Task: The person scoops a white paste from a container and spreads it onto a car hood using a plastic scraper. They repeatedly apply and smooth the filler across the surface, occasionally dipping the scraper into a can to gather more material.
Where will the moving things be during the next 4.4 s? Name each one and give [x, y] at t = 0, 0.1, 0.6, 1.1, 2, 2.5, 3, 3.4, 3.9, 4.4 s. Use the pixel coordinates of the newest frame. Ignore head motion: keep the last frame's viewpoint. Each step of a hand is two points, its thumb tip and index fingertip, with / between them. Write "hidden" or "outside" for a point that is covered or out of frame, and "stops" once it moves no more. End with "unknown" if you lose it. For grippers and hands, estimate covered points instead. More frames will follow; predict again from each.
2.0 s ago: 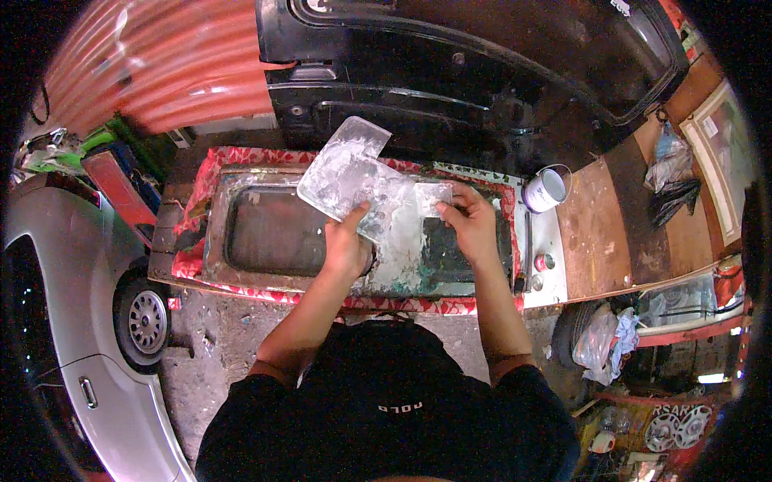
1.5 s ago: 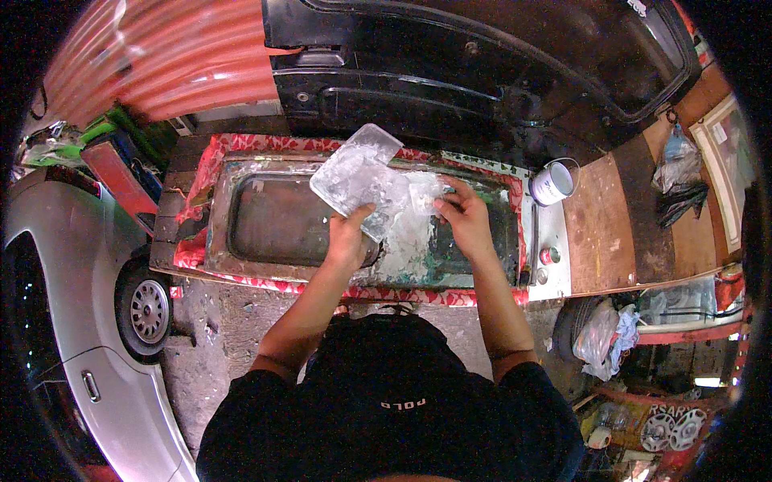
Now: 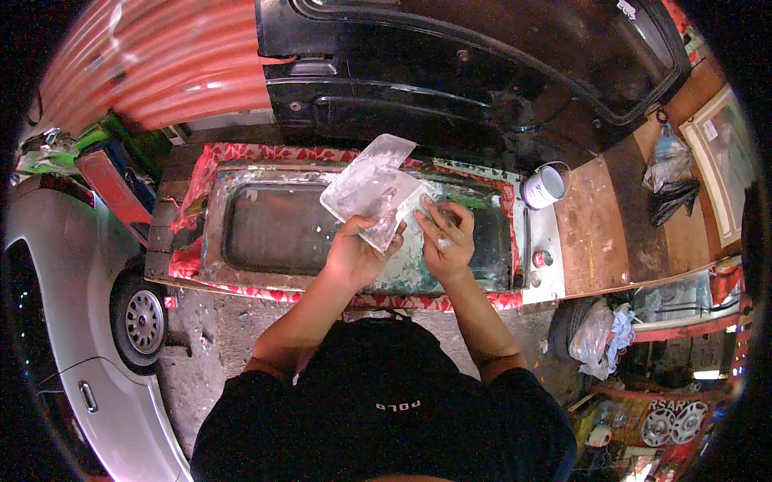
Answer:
clear plastic mixing tray: [369, 190] [370, 189] [366, 189] [361, 187] [360, 196] [359, 203] [358, 204] [311, 223] [298, 240] [301, 242]
small plastic scraper: [415, 202] [415, 201] [426, 215] [430, 204] [401, 221] [382, 230] [388, 233] [419, 235] [395, 222] [393, 224]
left hand: [369, 220]/[388, 197] [370, 216]/[388, 194] [368, 219]/[382, 195] [366, 223]/[372, 201] [373, 220]/[376, 208] [352, 208]/[365, 207] [349, 210]/[358, 210] [299, 230]/[312, 228] [287, 247]/[298, 247] [289, 251]/[302, 250]
right hand: [428, 225]/[418, 214] [430, 224]/[419, 213] [439, 238]/[431, 224] [441, 209]/[444, 191] [411, 225]/[409, 213] [392, 234]/[388, 219] [396, 234]/[392, 224] [426, 235]/[426, 230] [400, 225]/[403, 218] [399, 227]/[401, 220]

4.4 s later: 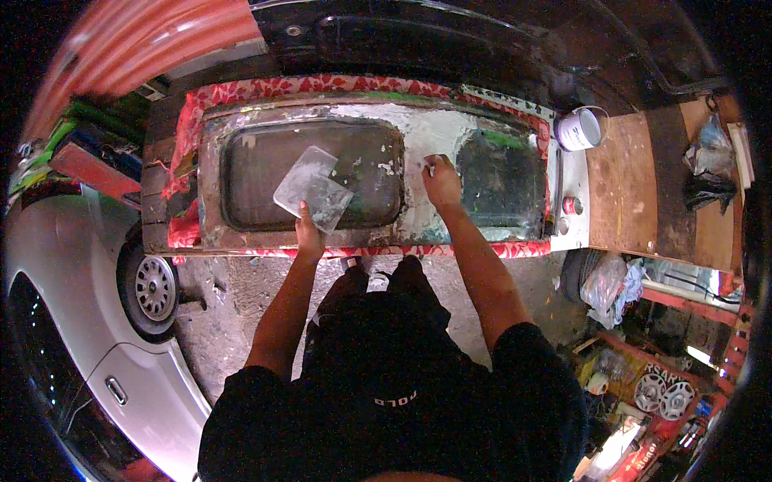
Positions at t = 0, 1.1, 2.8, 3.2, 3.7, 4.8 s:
right hand: [426, 168]/[429, 160] [421, 179]/[419, 170] [421, 181]/[417, 175] [433, 180]/[427, 166] [422, 178]/[416, 171] [418, 181]/[417, 179]

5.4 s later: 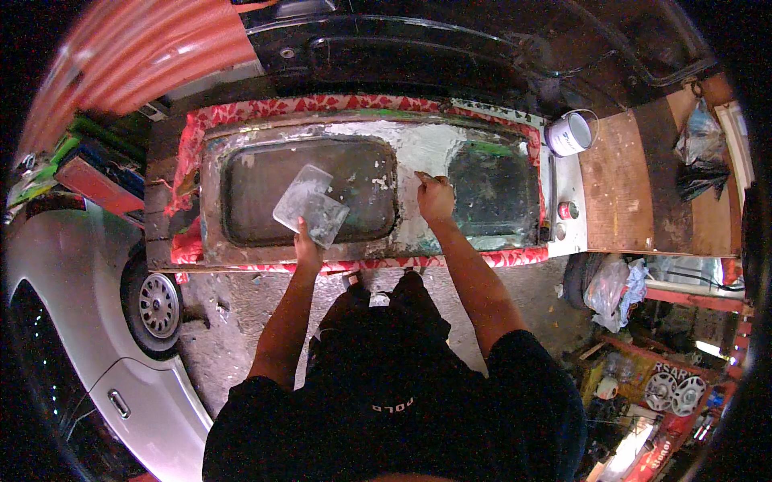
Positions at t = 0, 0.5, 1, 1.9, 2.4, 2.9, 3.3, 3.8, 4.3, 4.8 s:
small plastic scraper: [422, 177] [414, 181] [428, 176] [428, 174] [423, 184] [415, 162] [417, 165] [406, 197] [409, 184] [418, 182]
right hand: [425, 186]/[420, 173] [414, 190]/[415, 182] [427, 183]/[428, 171] [426, 184]/[425, 171] [428, 186]/[431, 180] [417, 170]/[424, 163] [420, 170]/[416, 163] [412, 203]/[406, 194] [413, 192]/[411, 184] [424, 190]/[419, 178]

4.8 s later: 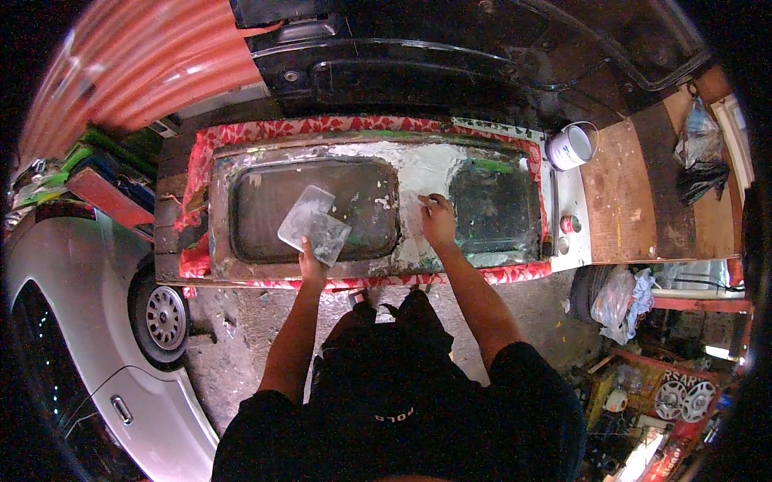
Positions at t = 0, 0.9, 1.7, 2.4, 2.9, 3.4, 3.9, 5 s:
clear plastic mixing tray: [314, 225] [365, 216] [458, 223] [403, 222] [374, 190] [368, 186] [368, 194] [408, 214]
small plastic scraper: [420, 201] [467, 235] [526, 246] [492, 213] [456, 170] [441, 181] [447, 193] [497, 218]
left hand: [302, 236]/[314, 233] [356, 232]/[355, 225] [451, 237]/[445, 226] [415, 246]/[410, 231] [376, 214]/[369, 203] [370, 206]/[363, 198] [369, 213]/[361, 206] [416, 232]/[406, 221]
right hand: [425, 209]/[421, 197] [472, 240]/[474, 234] [530, 253]/[531, 253] [495, 220]/[495, 212] [455, 176]/[458, 169] [439, 189]/[439, 181] [445, 193]/[446, 188] [500, 223]/[499, 216]

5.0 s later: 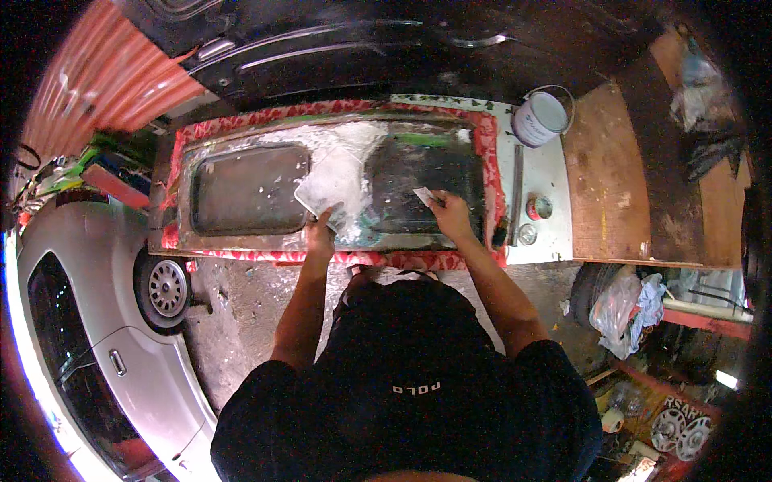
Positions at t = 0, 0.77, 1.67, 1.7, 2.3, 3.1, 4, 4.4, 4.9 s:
clear plastic mixing tray: [328, 193] [435, 192] [431, 200] stops
small plastic scraper: [426, 196] [529, 241] [542, 228] [541, 226] [564, 201] [528, 184] [508, 178] [507, 185] [503, 195]
small red putty can: [539, 207] [539, 207] [539, 207] [539, 207] [537, 198] [501, 183] [495, 181] [496, 188] [495, 194]
left hand: [331, 210]/[326, 200] [427, 207]/[412, 191] [515, 224]/[519, 196] [516, 224]/[521, 196] [534, 217]/[530, 181] [487, 171]/[497, 152] [502, 149]/[507, 164] [507, 157]/[509, 169] [507, 165]/[508, 170]
right hand: [428, 202]/[430, 195] [531, 237]/[529, 234] [552, 228]/[547, 226] [552, 225]/[546, 224] [573, 198]/[570, 197] [546, 195]/[545, 181] [517, 192]/[513, 183] [517, 195]/[513, 189] [511, 204]/[504, 195]

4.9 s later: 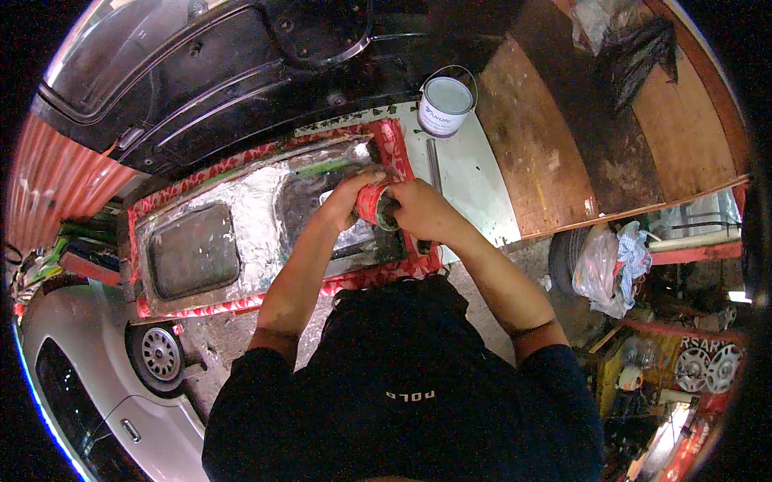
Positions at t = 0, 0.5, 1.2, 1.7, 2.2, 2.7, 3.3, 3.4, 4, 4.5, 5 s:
small plastic scraper: [388, 202] [393, 210] [405, 205] [425, 184] [407, 204] [398, 198] [395, 205] stops
small red putty can: [378, 205] [381, 212] [394, 205] [383, 210] [379, 197] [379, 196] [377, 201] [376, 201] [379, 202] [382, 201] [376, 194]
left hand: [381, 172]/[389, 175] [382, 180]/[390, 184] [390, 177]/[403, 183] [371, 176]/[386, 183] [359, 171]/[379, 160] [359, 182]/[371, 159] [352, 190]/[357, 175] [351, 191]/[357, 175] [359, 194]/[359, 179] [366, 195]/[361, 175] [349, 185]/[349, 166]
right hand: [398, 210]/[391, 202] [395, 221]/[390, 218] [410, 214]/[404, 211] [432, 192]/[429, 184] [418, 211]/[421, 205] [403, 202]/[407, 194] [400, 210]/[406, 207] [400, 210]/[406, 207] [397, 210]/[404, 210] [396, 209]/[393, 209] [399, 206]/[397, 204]

